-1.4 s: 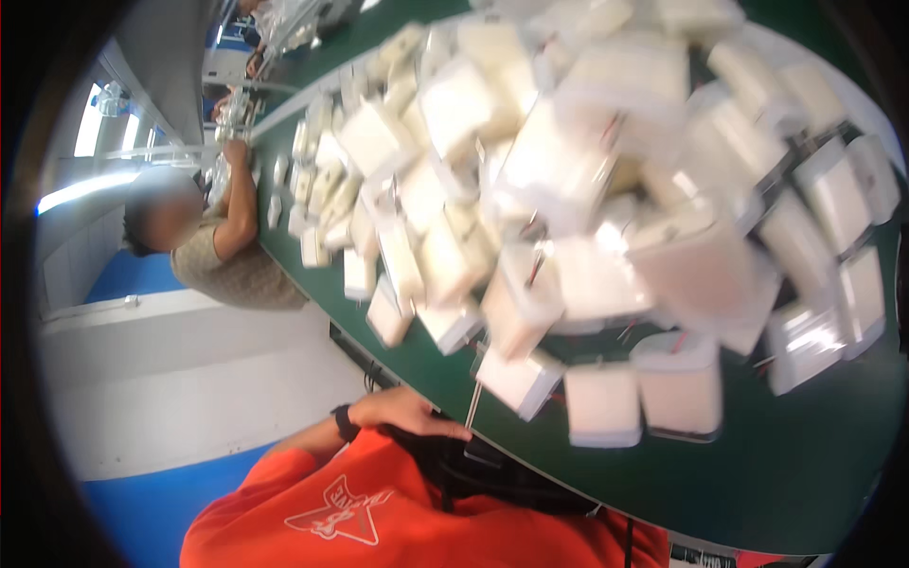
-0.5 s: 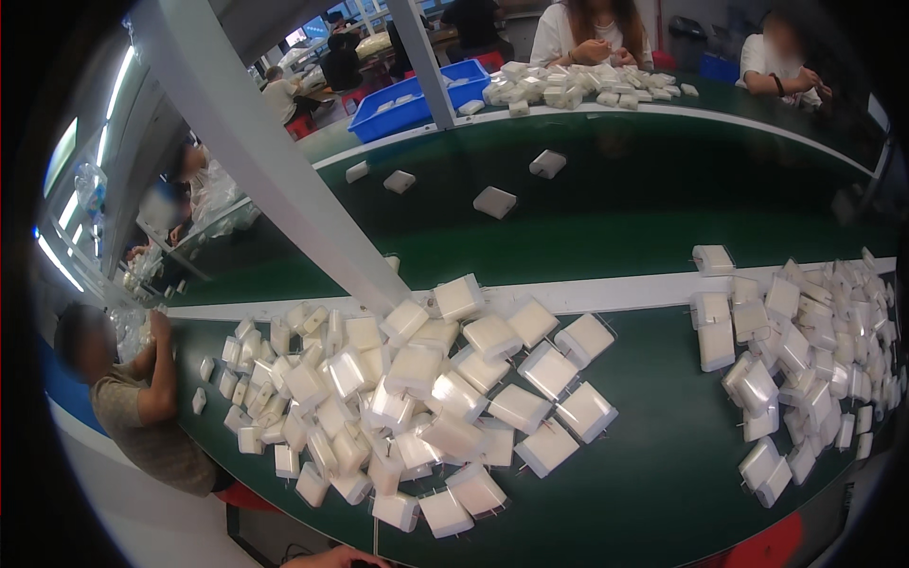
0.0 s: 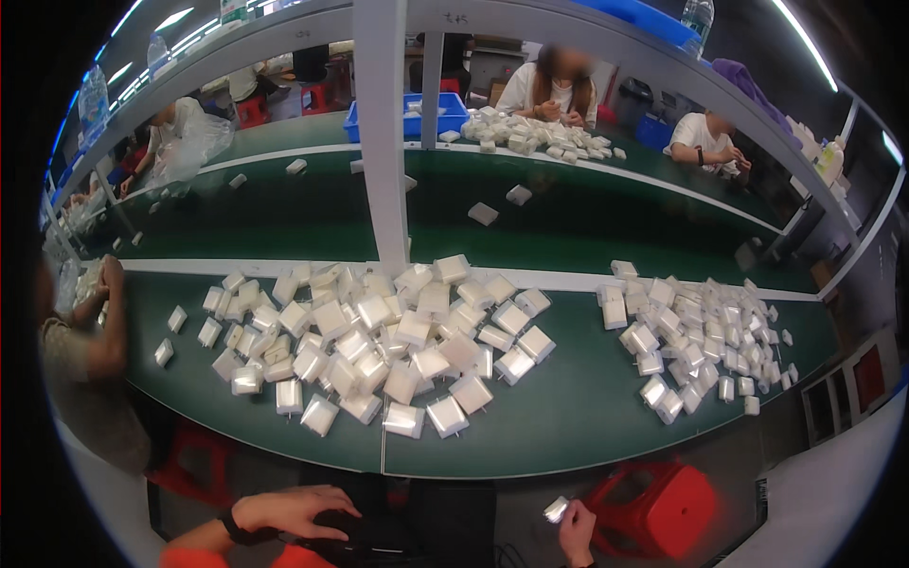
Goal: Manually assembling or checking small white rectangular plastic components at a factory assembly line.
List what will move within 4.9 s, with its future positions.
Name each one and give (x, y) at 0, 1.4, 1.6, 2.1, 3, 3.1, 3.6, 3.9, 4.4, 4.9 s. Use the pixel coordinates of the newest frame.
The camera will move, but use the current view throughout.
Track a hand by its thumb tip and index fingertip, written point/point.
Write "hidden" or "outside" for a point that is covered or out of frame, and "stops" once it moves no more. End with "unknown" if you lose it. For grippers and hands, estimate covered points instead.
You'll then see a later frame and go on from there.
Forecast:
white plastic charger: (557, 510) (512, 220) (516, 221) (509, 211) hidden hidden hidden hidden hidden hidden
white plastic charger: hidden (268, 180) (268, 180) (268, 180) (268, 180) (268, 180) (268, 180) (268, 180) (302, 176) (322, 174)
white plastic charger: hidden (490, 260) (490, 260) (490, 260) (490, 260) (490, 260) (490, 260) (490, 260) (526, 248) hidden
left hand: (346, 541)/(361, 519) (290, 217)/(289, 212) (290, 218)/(289, 213) (283, 225)/(282, 219) (172, 223)/(173, 216) (140, 226)/(142, 215) unknown
right hand: (570, 505)/(565, 511) (516, 228)/(515, 217) (521, 226)/(510, 218) (516, 211)/(508, 227) (684, 222)/(676, 235) (750, 228)/(738, 242) unknown

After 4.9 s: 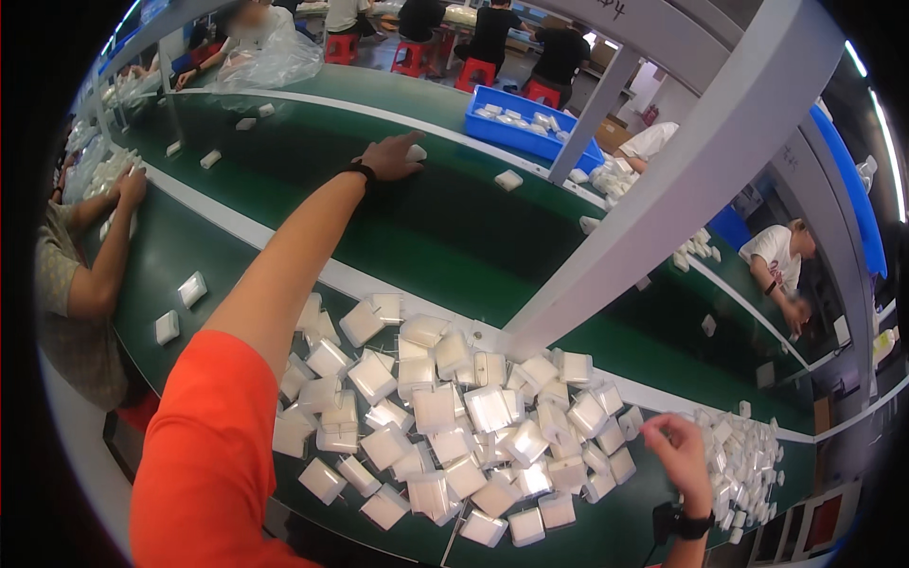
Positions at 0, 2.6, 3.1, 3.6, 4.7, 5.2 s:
white plastic charger: (322, 481) (322, 481) (322, 481) (322, 481) (388, 552) (429, 550)
right hand: (646, 431)/(644, 431) (636, 492)/(626, 504) (624, 496)/(617, 508) (486, 555)/(497, 559) outside/(437, 550) (444, 543)/(436, 528)

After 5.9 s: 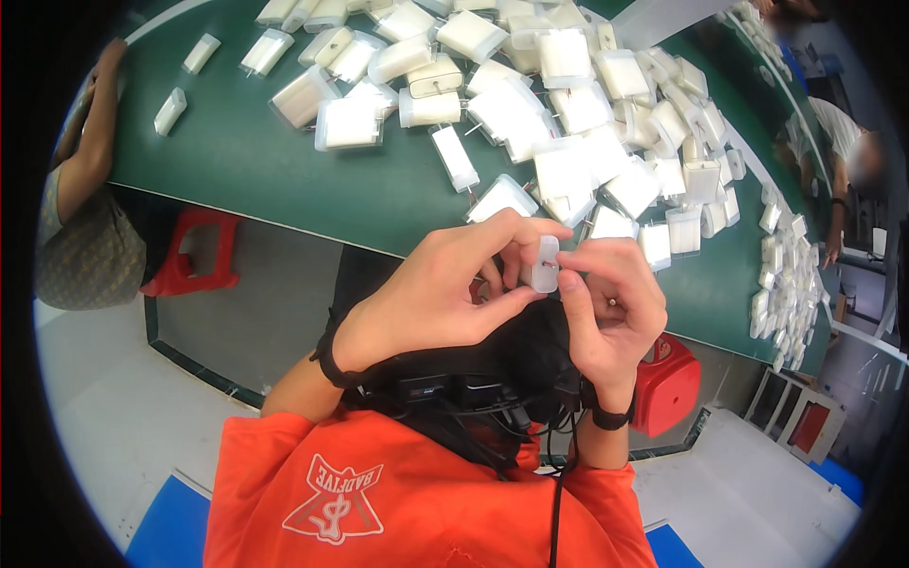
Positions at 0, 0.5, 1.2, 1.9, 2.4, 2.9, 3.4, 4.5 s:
left hand: (527, 294)/(533, 255) (529, 295)/(533, 253) (528, 289)/(527, 256) (526, 298)/(528, 260) (521, 296)/(532, 255) (523, 293)/(542, 244) (524, 296)/(558, 229) (523, 303)/(564, 243)
right hand: (557, 273)/(568, 256) (565, 277)/(576, 259) (553, 284)/(555, 264) (563, 243)/(565, 229) (571, 263)/(544, 251) (566, 270)/(573, 256) (571, 249)/(582, 235) (620, 254)/(611, 256)

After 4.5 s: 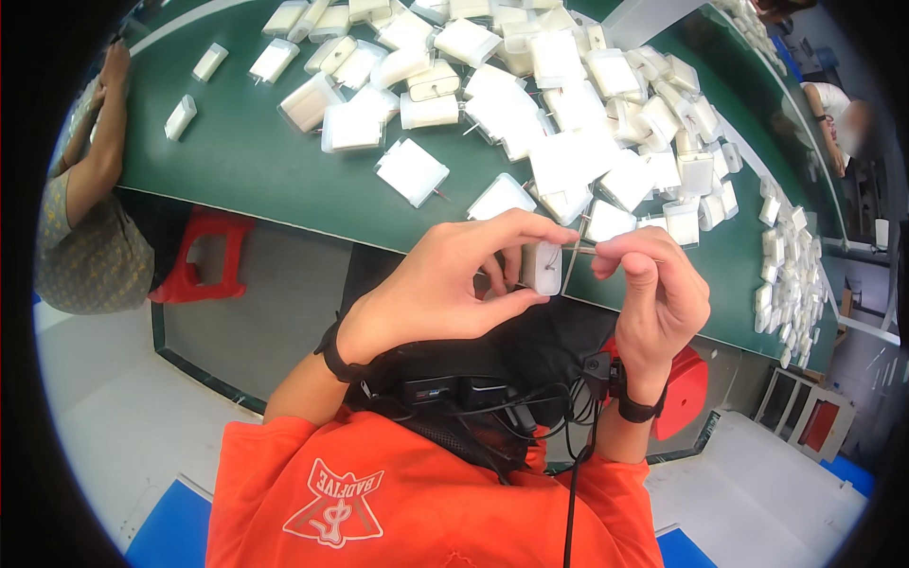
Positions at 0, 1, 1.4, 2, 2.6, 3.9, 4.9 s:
thin metal tool: (582, 250) (581, 251) (577, 248) (600, 247) (622, 247) hidden hidden
right hand: (616, 242)/(608, 246) (614, 247)/(605, 247) (598, 245)/(600, 244) (591, 214)/(579, 222) (587, 238)/(580, 236) (542, 276)/(558, 258) (630, 235)/(607, 229)

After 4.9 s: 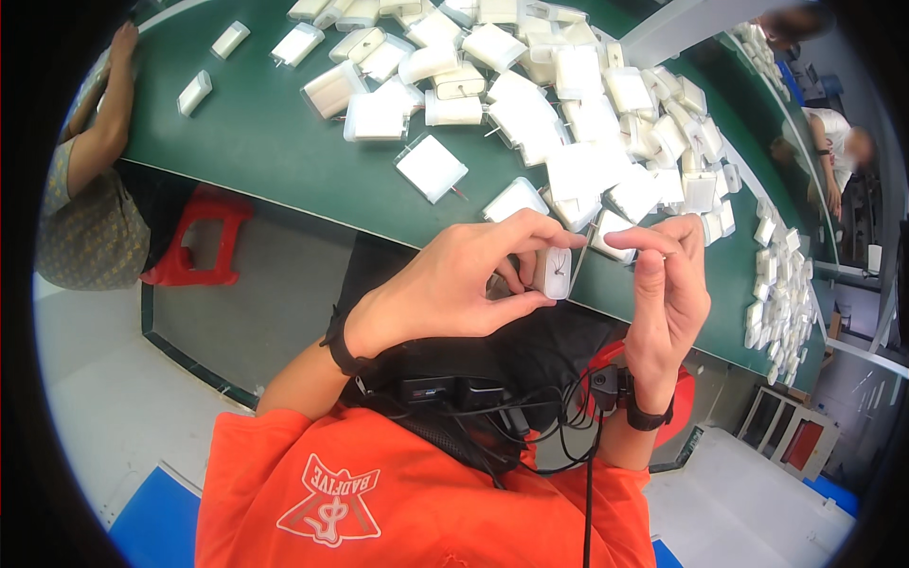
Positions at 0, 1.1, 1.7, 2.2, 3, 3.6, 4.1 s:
left hand: (535, 299)/(570, 241) (539, 302)/(569, 242) (538, 301)/(570, 241) (539, 300)/(570, 242) (537, 301)/(568, 241) (539, 305)/(561, 241) (531, 295)/(552, 247)
right hand: (640, 245)/(617, 239) (601, 248)/(600, 245) (601, 249)/(600, 248) (607, 248)/(605, 247) (602, 249)/(598, 249) (579, 241)/(583, 241) (593, 226)/(589, 230)

